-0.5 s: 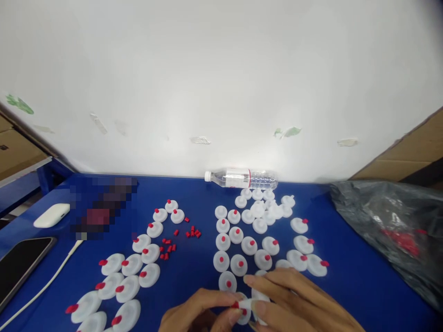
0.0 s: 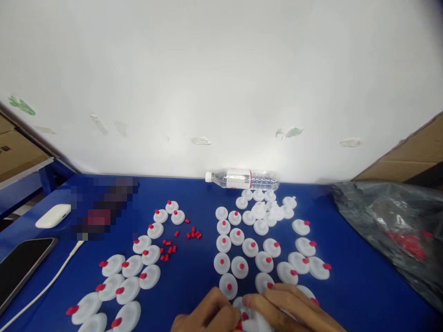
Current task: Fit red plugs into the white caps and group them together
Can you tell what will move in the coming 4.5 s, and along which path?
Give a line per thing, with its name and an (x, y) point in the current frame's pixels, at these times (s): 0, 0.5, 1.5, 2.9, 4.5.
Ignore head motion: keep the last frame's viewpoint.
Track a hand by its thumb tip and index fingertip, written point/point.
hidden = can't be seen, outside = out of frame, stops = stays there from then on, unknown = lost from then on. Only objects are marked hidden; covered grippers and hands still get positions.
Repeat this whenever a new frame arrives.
white plastic cap: hidden (305, 264) (279, 235) stops
small red plug: hidden (288, 254) hidden (286, 235) (286, 235)
small red plug: hidden hidden hidden (217, 284) (186, 275)

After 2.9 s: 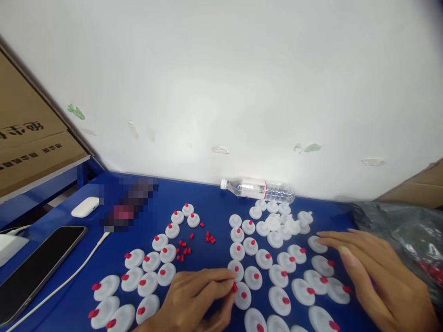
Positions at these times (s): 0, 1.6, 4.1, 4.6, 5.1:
small red plug: (235, 288) (202, 274) (217, 283) hidden hidden
left hand: (227, 280)/(224, 271) (194, 282)/(199, 280) (218, 284)/(219, 276) unknown
right hand: (341, 260)/(319, 243) (324, 246)/(307, 223) unknown

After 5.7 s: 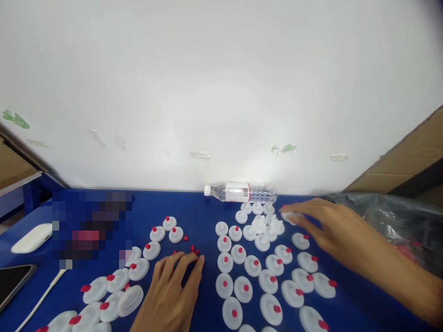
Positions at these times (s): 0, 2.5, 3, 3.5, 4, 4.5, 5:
white plastic cap: (292, 217) (288, 229) stops
white plastic cap: hidden (232, 308) (265, 258) (284, 228) (297, 208) (285, 215) (285, 215)
small red plug: (281, 211) (293, 224) stops
small red plug: hidden hidden hidden hidden (297, 201) (289, 210) (289, 210)
right hand: (294, 215)/(282, 211) (234, 331)/(222, 312) unknown

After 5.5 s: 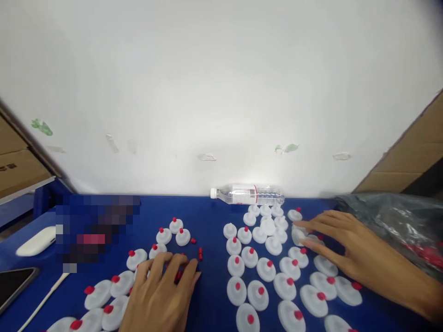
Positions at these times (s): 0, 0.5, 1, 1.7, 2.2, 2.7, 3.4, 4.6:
white plastic cap: (299, 234) (303, 229) (323, 251) outside outside outside (319, 247) hidden
left hand: (187, 274)/(194, 263) (171, 281)/(183, 271) (207, 301)/(218, 303) outside outside outside (180, 269)/(196, 261) (201, 290)/(217, 286)
right hand: (306, 245)/(294, 224) (307, 239)/(302, 220) (324, 259)/(314, 230) outside unknown

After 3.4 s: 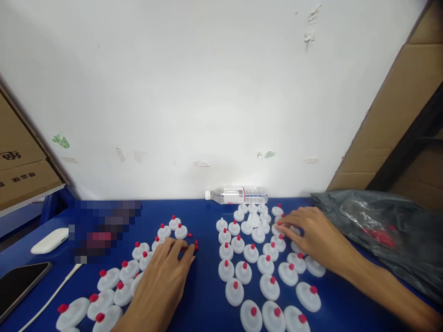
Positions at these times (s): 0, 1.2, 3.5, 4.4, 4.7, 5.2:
white plastic cap: (292, 231) hidden (273, 233) stops
white plastic cap: hidden (269, 251) hidden (279, 229) hidden hidden
left hand: (180, 254)/(193, 250) (197, 266)/(211, 264) (223, 313)/(227, 314) (198, 267)/(204, 248) (197, 267)/(204, 246) (197, 270)/(206, 241)
right hand: (278, 225)/(277, 224) (279, 251)/(264, 239) unknown

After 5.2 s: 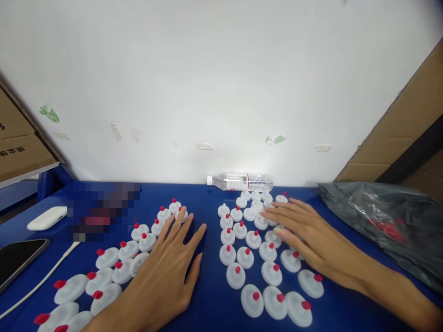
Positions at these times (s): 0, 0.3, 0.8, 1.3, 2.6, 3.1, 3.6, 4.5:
white plastic cap: (261, 222) (261, 225) (260, 226) (282, 232) (251, 298) (252, 311) (265, 277) (269, 220)
small red plug: hidden hidden hidden hidden hidden (229, 307) (252, 263) hidden
left hand: (197, 254)/(206, 226) (197, 256)/(210, 231) (198, 257)/(220, 255) (197, 251)/(209, 256) (235, 301)/(232, 297) (237, 312)/(230, 315) (211, 277)/(222, 279) (194, 254)/(202, 235)
right hand: (281, 234)/(262, 214) (279, 240)/(260, 220) (278, 243)/(257, 224) (282, 235)/(283, 224) (268, 317)/(238, 300) unknown

